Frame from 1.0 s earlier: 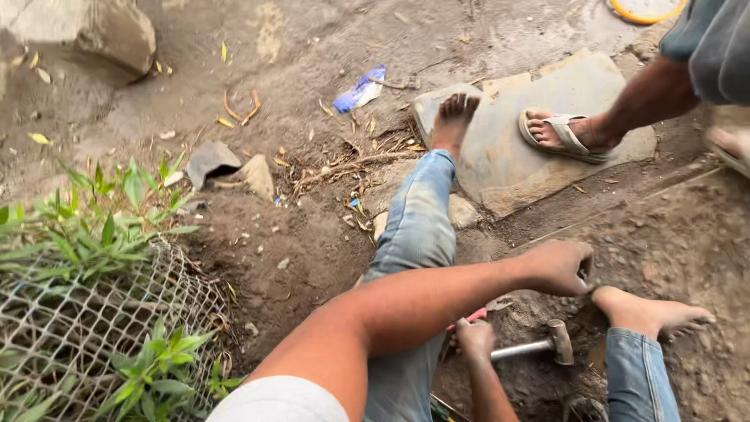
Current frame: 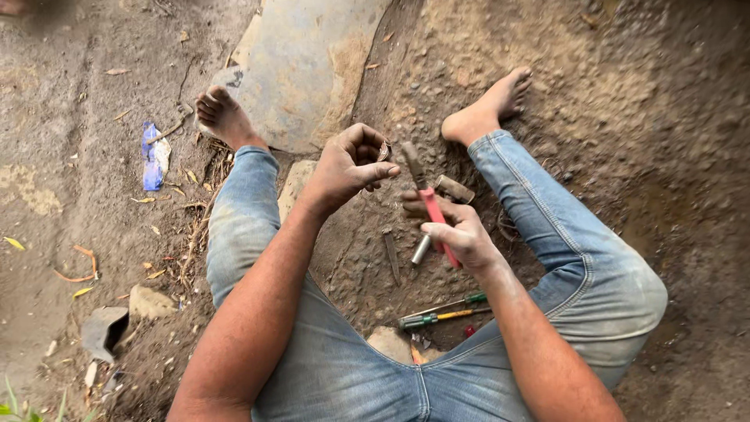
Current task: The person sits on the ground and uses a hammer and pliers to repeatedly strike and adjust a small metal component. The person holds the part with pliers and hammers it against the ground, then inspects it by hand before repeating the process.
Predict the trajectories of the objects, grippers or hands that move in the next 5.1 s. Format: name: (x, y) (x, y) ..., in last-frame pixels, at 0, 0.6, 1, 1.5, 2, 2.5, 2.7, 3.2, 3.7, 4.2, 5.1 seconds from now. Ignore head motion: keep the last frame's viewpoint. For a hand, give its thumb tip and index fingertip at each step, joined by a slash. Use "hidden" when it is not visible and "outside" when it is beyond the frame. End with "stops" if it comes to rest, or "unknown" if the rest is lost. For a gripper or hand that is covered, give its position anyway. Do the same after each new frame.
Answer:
red-handled pliers: (429, 202) (418, 198) (419, 197) (418, 208) (413, 214) (417, 207) (413, 212) (400, 219) (403, 216) (402, 218) (404, 211)
small metal component: (384, 152) (379, 157) (378, 160) (402, 156) (417, 150) (402, 142) (392, 141) (392, 142) (388, 139) (386, 139) (397, 151)
left hand: (395, 168)/(383, 148) (389, 173)/(378, 159) (394, 172)/(380, 157) (418, 166)/(402, 154) (427, 151)/(426, 151) (393, 128)/(411, 146) (378, 135)/(402, 146) (379, 140)/(402, 143) (375, 137)/(398, 139) (376, 137)/(392, 138) (388, 152)/(406, 146)
right hand: (430, 229)/(413, 201) (420, 225)/(415, 201) (419, 214)/(417, 190) (401, 225)/(407, 229) (396, 226)/(403, 237) (403, 227)/(413, 227) (397, 228)/(412, 230) (401, 252)/(384, 236) (414, 249)/(380, 233) (414, 254)/(381, 228) (411, 242)/(383, 222)

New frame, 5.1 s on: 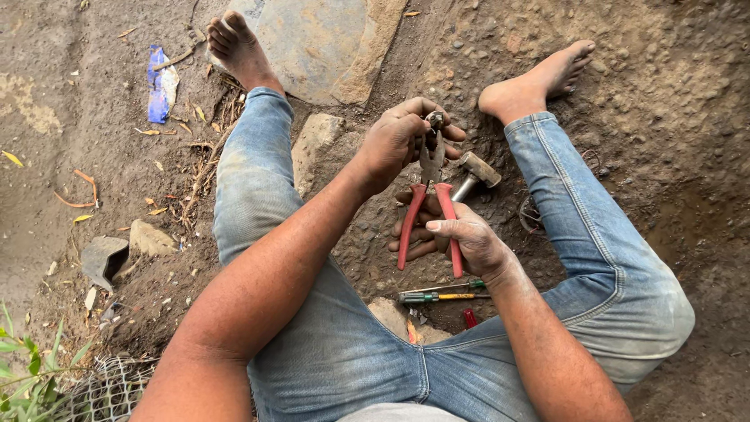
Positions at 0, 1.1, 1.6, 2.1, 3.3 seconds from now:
small metal component: (435, 122) hidden hidden hidden (409, 128)
left hand: (424, 122)/(445, 118) (443, 110)/(454, 136) (451, 115)/(450, 140) (448, 118)/(445, 143) (410, 106)/(407, 114)
right hand: (436, 228)/(405, 198) (420, 222)/(409, 208) stops

